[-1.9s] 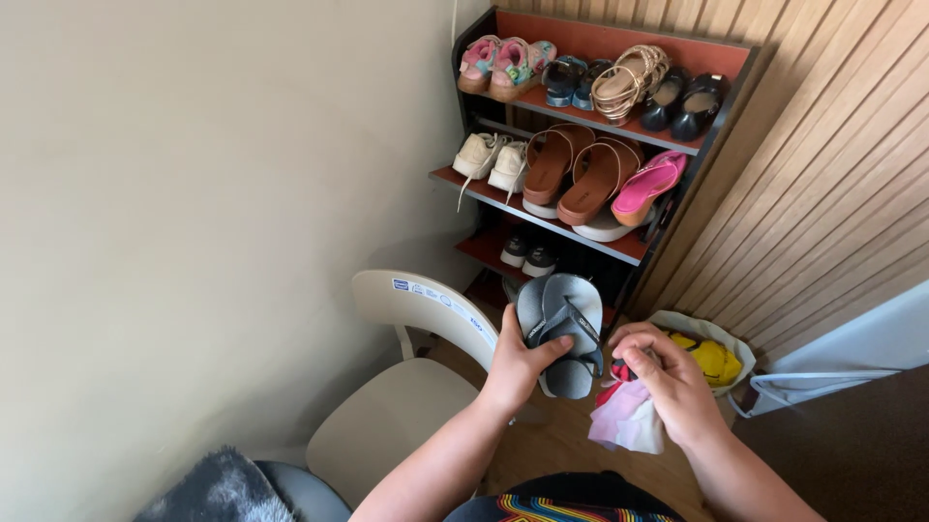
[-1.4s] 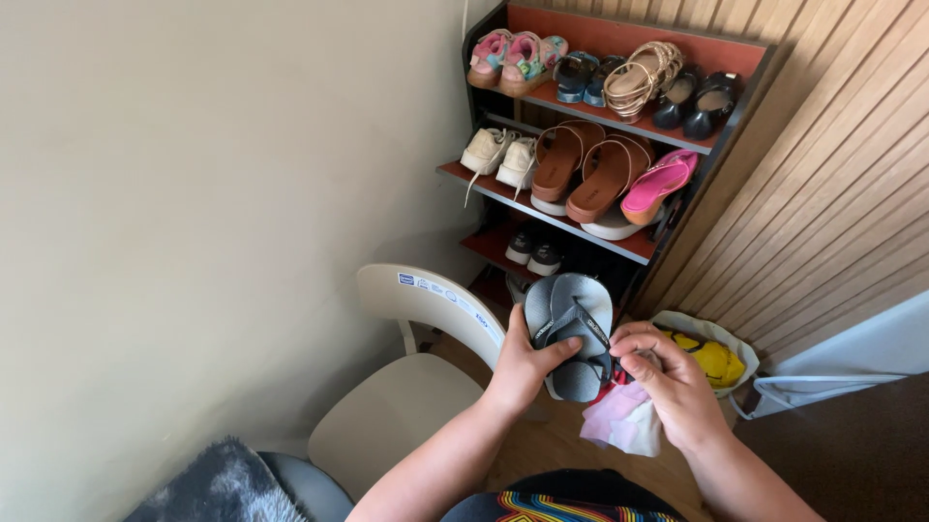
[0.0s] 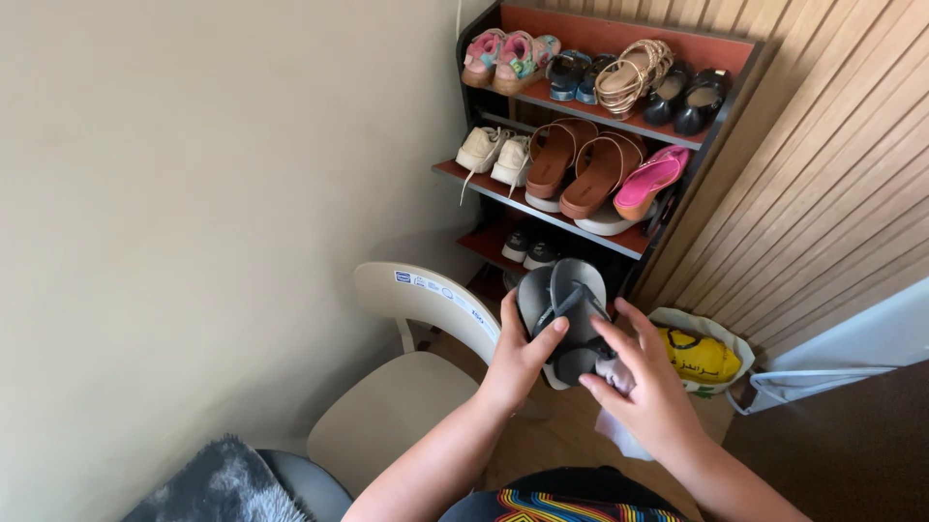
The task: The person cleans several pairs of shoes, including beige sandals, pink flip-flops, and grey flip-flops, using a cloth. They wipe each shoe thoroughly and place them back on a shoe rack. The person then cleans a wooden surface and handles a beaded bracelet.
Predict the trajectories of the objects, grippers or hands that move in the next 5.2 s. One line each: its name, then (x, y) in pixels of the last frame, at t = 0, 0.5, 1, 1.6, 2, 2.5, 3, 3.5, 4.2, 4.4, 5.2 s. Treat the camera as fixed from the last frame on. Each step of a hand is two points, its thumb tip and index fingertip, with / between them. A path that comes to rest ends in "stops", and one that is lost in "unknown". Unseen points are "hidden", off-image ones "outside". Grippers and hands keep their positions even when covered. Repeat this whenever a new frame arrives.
grey flip-flop: (537, 309) (560, 297) (592, 247) (587, 169) (542, 87) (533, 65) (534, 67) (547, 53) (550, 56) (489, 27) (489, 27)
grey flip-flop: (578, 319) (617, 297) (649, 260) (643, 179) (640, 91) (577, 61) (567, 73) (575, 56) (579, 71) (521, 38) (521, 38)
pink, red and white cloth: (621, 413) (609, 409) (642, 367) (670, 288) (658, 193) (601, 157) (573, 123) (647, 137) (554, 147) (573, 143) (629, 174)
left hand: (559, 323)/(532, 288) (579, 360)/(550, 273) (572, 289)/(554, 244) (565, 216)/(543, 176) (526, 120)/(504, 91) (515, 88)/(507, 72) (533, 105)/(513, 72) (532, 125)/(528, 87) (546, 133)/(533, 90) (563, 137)/(547, 94) (605, 190)/(611, 154)
right hand: (583, 386)/(592, 320) (623, 361)/(637, 298) (645, 323)/(655, 273) (660, 241)/(656, 187) (641, 144)/(649, 107) (573, 103)/(591, 74) (565, 131)/(573, 99) (576, 116)/(577, 91) (548, 154)/(564, 116) (559, 152)/(570, 111) (645, 211)/(658, 190)

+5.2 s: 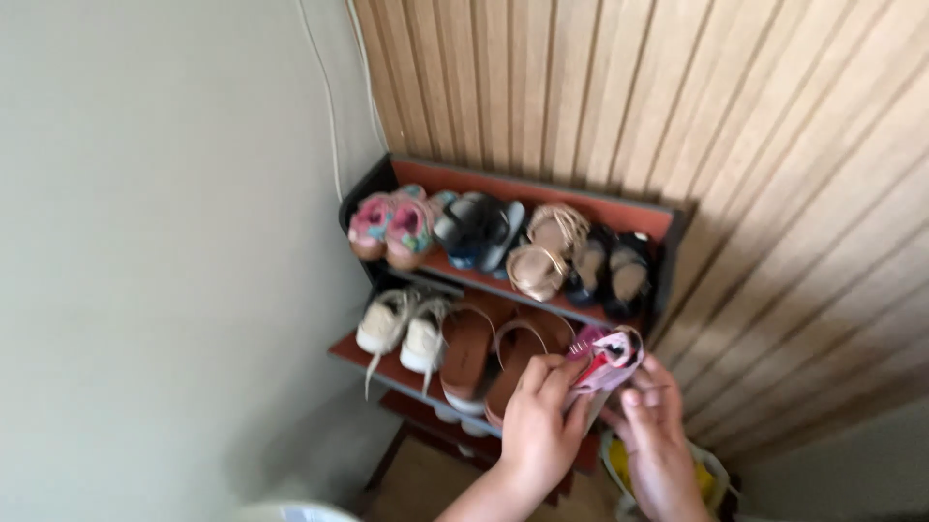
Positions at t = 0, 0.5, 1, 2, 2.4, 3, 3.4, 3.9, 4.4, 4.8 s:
pink, red and white cloth: (607, 362) outside outside outside outside outside outside outside hidden outside
left hand: (585, 400)/(584, 358) outside/(678, 480) outside outside outside outside unknown
right hand: (634, 400)/(641, 359) outside/(726, 496) outside outside outside outside outside outside unknown

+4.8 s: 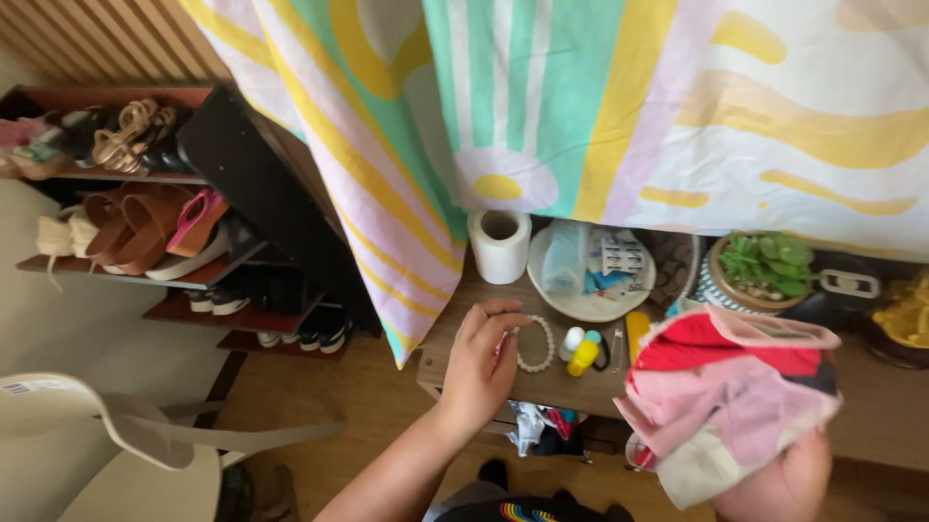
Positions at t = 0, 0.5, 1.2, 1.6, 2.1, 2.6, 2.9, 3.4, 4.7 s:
pink, red and white cloth: (729, 394) (628, 407) (458, 369) (522, 365) (518, 373) (504, 364) (472, 415) (457, 414) (534, 440)
pink beaded bracelet: (501, 345) (499, 341) (474, 365) (459, 379) (477, 384) (462, 386) (412, 347) (402, 350) hidden
left hand: (514, 341)/(527, 320) (497, 367)/(492, 352) (416, 344)/(475, 334) (444, 333)/(457, 323) (429, 343)/(445, 303) (448, 355)/(478, 322) (390, 311)/(437, 277) (381, 313)/(428, 292) (523, 375)/(535, 357)
right hand: (776, 413)/(768, 377) (645, 439)/(683, 366) (464, 387)/(464, 354) (537, 365)/(552, 325) (509, 380)/(533, 338) (496, 373)/(516, 316) (474, 430)/(441, 386) (466, 433)/(439, 393) (533, 462)/(538, 431)

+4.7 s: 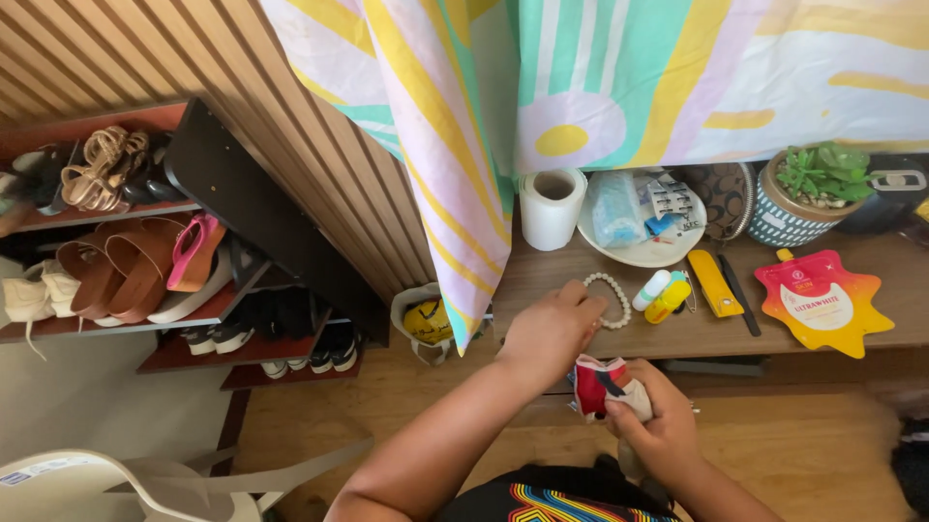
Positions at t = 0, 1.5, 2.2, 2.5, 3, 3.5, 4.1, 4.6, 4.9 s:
pink, red and white cloth: (610, 390) (567, 354) (730, 401) (816, 395) (875, 370) (852, 434) outside outside outside
pink beaded bracelet: hidden (516, 341) (657, 394) (752, 380) (802, 354) (802, 377) (840, 403) outside outside
white beaded bracelet: (607, 300) (544, 316) (699, 373) (794, 354) (853, 359) (821, 384) (886, 422) outside outside
left hand: (589, 327)/(598, 307) (550, 334)/(548, 336) (713, 404)/(705, 379) (811, 384)/(799, 358) (850, 361)/(832, 319) (862, 388)/(859, 386) (900, 423)/(916, 412) outside outside
right hand: (614, 411)/(610, 380) (557, 376)/(561, 319) (709, 400)/(705, 372) (789, 396)/(800, 365) (860, 363)/(858, 323) (835, 432)/(831, 387) (913, 457)/outside outside outside

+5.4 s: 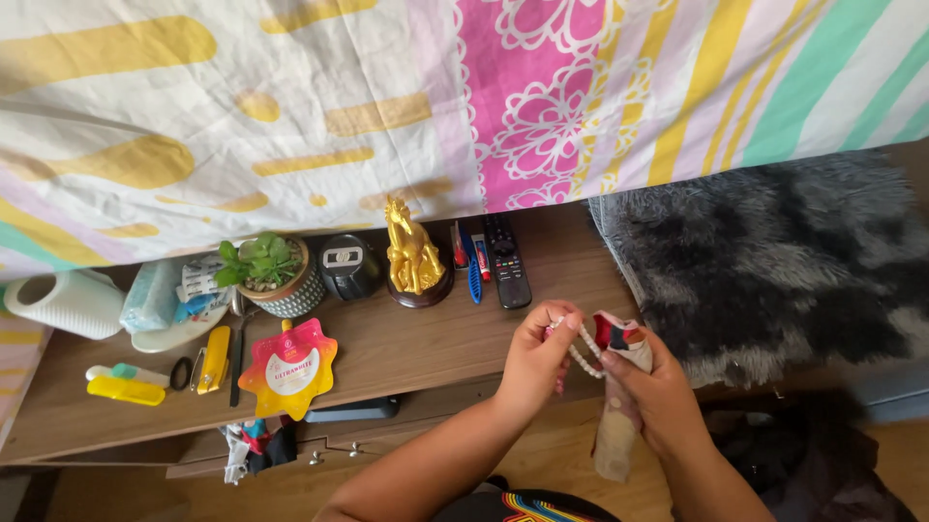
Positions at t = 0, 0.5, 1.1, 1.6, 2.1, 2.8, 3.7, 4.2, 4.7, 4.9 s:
pink, red and white cloth: (620, 380) (638, 360) (721, 328) (794, 362) outside (652, 255) (602, 227) (552, 240) (582, 232) (628, 215)
pink beaded bracelet: (556, 355) (565, 341) hidden hidden hidden hidden (525, 360) (513, 353) (603, 333) (620, 318)
grey and black furry mat: (762, 261) (762, 261) (754, 247) (782, 271) (810, 513) (656, 413) (634, 371) (612, 372) (661, 369) (701, 349)
left hand: (572, 321)/(573, 326) (587, 306)/(576, 292) (613, 250)/(570, 247) (625, 346)/(622, 315) (647, 517)/(650, 506) (637, 369)/(659, 310) (595, 341)/(601, 308) (579, 346)/(587, 309) (666, 321)/(663, 297) (697, 289)/(693, 284)
right hand: (610, 360)/(609, 331) (675, 334)/(629, 318) (749, 309)/(701, 296) (810, 354)/(802, 310) outside (719, 228)/(717, 196) (596, 257)/(597, 219) (526, 207)/(522, 200) (576, 243)/(566, 208) (628, 232)/(618, 197)

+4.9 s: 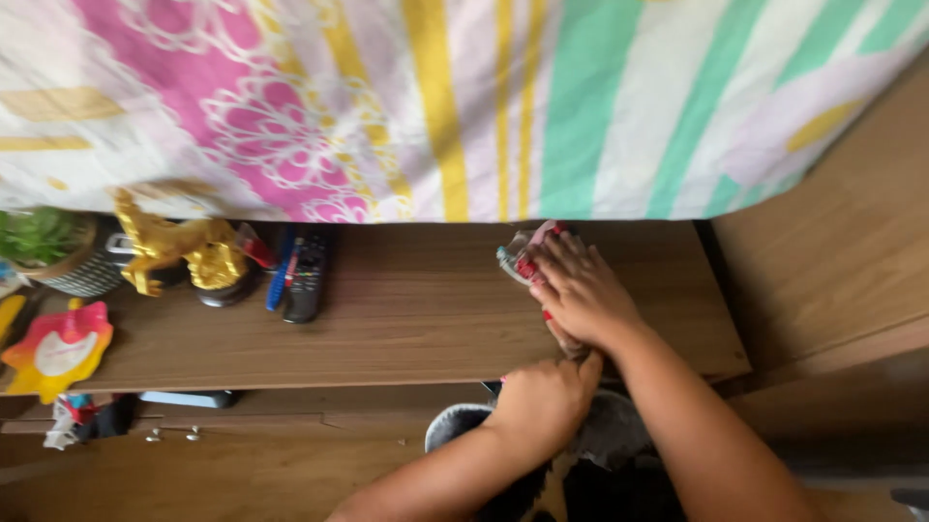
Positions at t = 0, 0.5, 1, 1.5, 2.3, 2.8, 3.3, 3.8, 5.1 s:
pink, red and white cloth: (540, 268) (608, 273) (647, 273) (486, 284) (447, 272) (459, 285) (551, 289) (630, 281) (648, 261)
pink beaded bracelet: (488, 390) (552, 348) (551, 352) (404, 367) (407, 358) (415, 358) hidden hidden (550, 343)
grey and black furry mat: (559, 447) (609, 435) (607, 447) (450, 461) (425, 450) (437, 454) (546, 460) (606, 456) (618, 433)
left hand: (578, 373)/(575, 366) (631, 396)/(626, 388) (625, 401)/(621, 394) (473, 413)/(467, 405) (463, 412)/(464, 405) (475, 410)/(472, 402) (586, 414)/(581, 410) (637, 400)/(636, 385) (623, 394)/(617, 385)
right hand: (534, 288)/(535, 246) (591, 231)/(596, 219) (637, 262)/(661, 230) (468, 323)/(494, 269) (430, 250)/(426, 241) (476, 332)/(459, 296) (552, 325)/(555, 276) (625, 306)/(629, 265) (647, 229)/(663, 222)

